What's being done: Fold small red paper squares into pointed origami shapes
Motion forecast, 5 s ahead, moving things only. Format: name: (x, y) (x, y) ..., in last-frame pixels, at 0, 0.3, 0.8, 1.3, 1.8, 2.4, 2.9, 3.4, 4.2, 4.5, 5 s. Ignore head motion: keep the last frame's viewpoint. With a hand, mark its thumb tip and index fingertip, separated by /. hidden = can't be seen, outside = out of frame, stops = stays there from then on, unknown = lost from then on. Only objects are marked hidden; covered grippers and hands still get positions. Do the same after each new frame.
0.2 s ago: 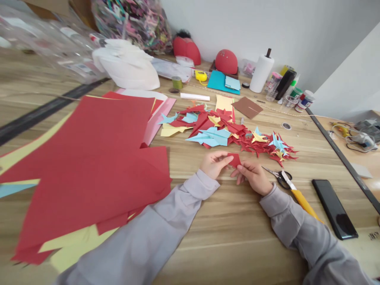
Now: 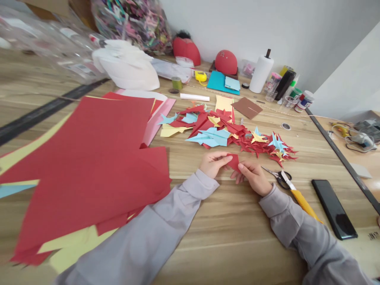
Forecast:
small red origami paper: (233, 162) (238, 162) (240, 163) (240, 163) (236, 166) (241, 163) (241, 162) (239, 163) stops
left hand: (236, 158)/(233, 157) (237, 162)/(237, 151) (238, 163)/(239, 154) (239, 166)/(239, 154) (237, 160)/(235, 158) (237, 167)/(238, 160) (236, 166)/(238, 158) (233, 161)/(237, 158) (238, 165)/(232, 155) stops
right hand: (239, 165)/(234, 174) (242, 161)/(239, 170) (245, 158)/(242, 168) (246, 158)/(242, 167) (239, 166)/(236, 173) (245, 159)/(242, 168) (246, 158)/(241, 166) (245, 160)/(243, 172) (238, 165)/(241, 168) stops

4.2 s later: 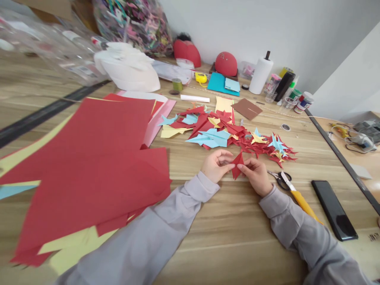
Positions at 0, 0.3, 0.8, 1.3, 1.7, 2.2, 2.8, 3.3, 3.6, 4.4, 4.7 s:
small red origami paper: (237, 165) (238, 165) (239, 166) (236, 171) (235, 175) (234, 176) (236, 173) (235, 169) (235, 168) (236, 170) (234, 167)
left hand: (238, 166)/(232, 156) (238, 165)/(233, 158) (239, 167)/(235, 158) (239, 168)/(235, 160) (238, 164)/(237, 161) (238, 162)/(235, 163) (237, 166)/(241, 164) (235, 160)/(238, 156) (235, 160)/(237, 156) (237, 165)/(241, 158) (236, 162)/(237, 153)

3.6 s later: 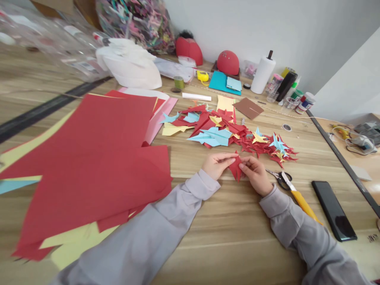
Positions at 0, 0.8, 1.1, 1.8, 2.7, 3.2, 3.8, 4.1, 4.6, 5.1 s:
left hand: (236, 160)/(239, 155) (238, 164)/(242, 157) (237, 161)/(238, 152) (236, 160)/(232, 148) (237, 161)/(236, 154) stops

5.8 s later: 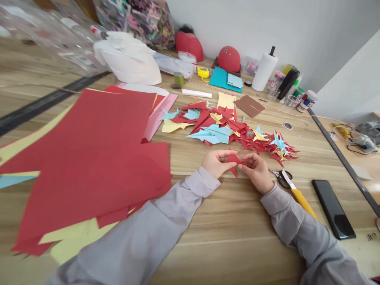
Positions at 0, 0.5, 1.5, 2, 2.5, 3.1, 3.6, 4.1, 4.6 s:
small red origami paper: (235, 162) (235, 162) (235, 162) (236, 161) (235, 161) (242, 153) (245, 160) (244, 161) (243, 163)
left hand: (239, 165)/(238, 152) (240, 165)/(238, 153) (240, 165)/(238, 152) (237, 157)/(237, 148) (241, 166)/(240, 152) (235, 166)/(243, 162) (236, 167)/(244, 165) (238, 160)/(239, 160) (239, 159)/(235, 160)
right hand: (238, 166)/(243, 160) (239, 167)/(243, 163) (240, 168)/(242, 160) (242, 163)/(244, 158) (240, 164)/(243, 162) (246, 157)/(250, 153) (245, 159)/(245, 160) (244, 160)/(246, 159) (240, 163)/(245, 160)

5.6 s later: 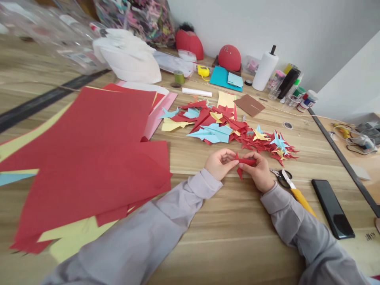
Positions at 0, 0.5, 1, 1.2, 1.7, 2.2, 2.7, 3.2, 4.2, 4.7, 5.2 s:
right hand: (239, 165)/(244, 159) (238, 166)/(243, 160) (238, 165)/(243, 159) (239, 165)/(243, 158) (239, 167)/(243, 159) (239, 168)/(242, 159) (239, 168)/(241, 158) (237, 171)/(238, 159) (239, 166)/(243, 153) (241, 166)/(242, 151) (242, 161)/(244, 160)

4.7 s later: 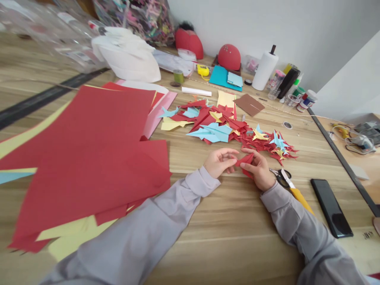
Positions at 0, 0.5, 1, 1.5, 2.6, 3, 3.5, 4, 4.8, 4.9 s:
small red origami paper: (245, 162) (244, 164) (240, 156) (238, 155) (239, 153) (239, 155) (237, 153) (235, 152) (232, 155) (230, 155)
left hand: (240, 162)/(240, 154) (241, 166)/(242, 154) (238, 159)/(237, 146) (240, 164)/(236, 149) (240, 157)/(236, 149) (239, 160)/(242, 149) (239, 160)/(241, 155) (238, 154)/(239, 151) (236, 156)/(233, 149) (236, 160)/(234, 148)
right hand: (240, 165)/(242, 151) (242, 160)/(243, 160) (249, 154)/(244, 155) (239, 161)/(239, 165) (244, 158)/(242, 152) (246, 156)/(244, 151) (244, 157)/(246, 158) (241, 163)/(240, 161) (233, 170)/(231, 170) (236, 169)/(234, 169)

